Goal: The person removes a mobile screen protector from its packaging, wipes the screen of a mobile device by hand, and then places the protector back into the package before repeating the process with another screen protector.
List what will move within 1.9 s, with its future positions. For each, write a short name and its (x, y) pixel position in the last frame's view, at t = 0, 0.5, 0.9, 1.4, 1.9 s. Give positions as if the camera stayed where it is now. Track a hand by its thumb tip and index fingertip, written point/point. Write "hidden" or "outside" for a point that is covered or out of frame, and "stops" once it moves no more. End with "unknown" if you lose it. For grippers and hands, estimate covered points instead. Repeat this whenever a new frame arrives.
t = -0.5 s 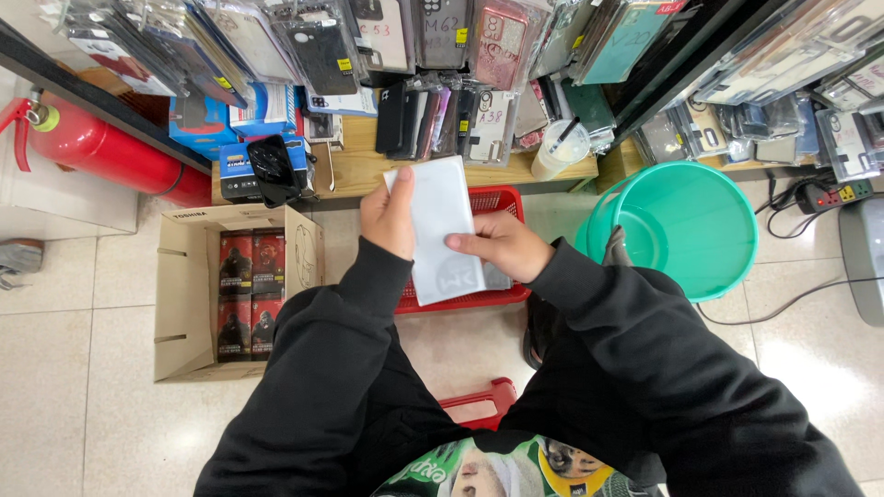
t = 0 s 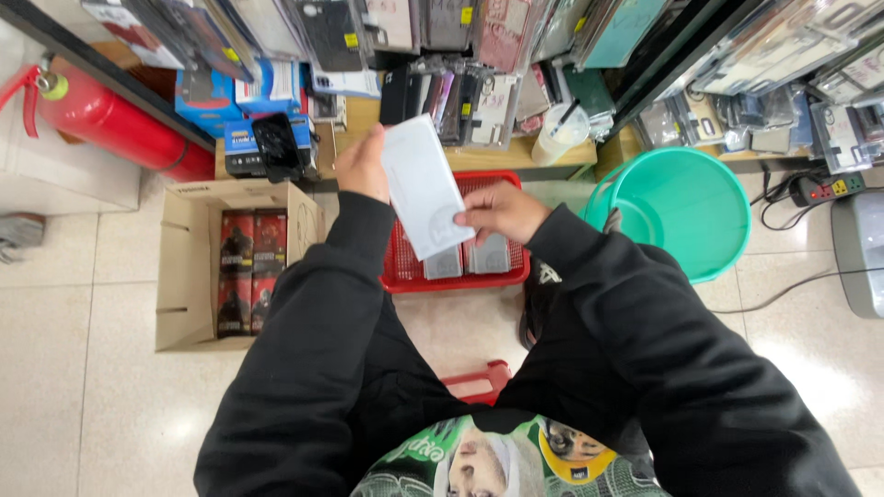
screen protector in white sleeve: (425, 186) (443, 222) (427, 230) (434, 205) (434, 205)
left hand: (393, 126)/(394, 131) (409, 160)/(395, 139) (393, 155)/(381, 134) (399, 148)/(397, 136) (409, 150)/(407, 138)
right hand: (456, 219)/(456, 221) (474, 237)/(471, 241) (458, 265)/(463, 263) (461, 271)/(463, 270) (481, 253)/(508, 242)

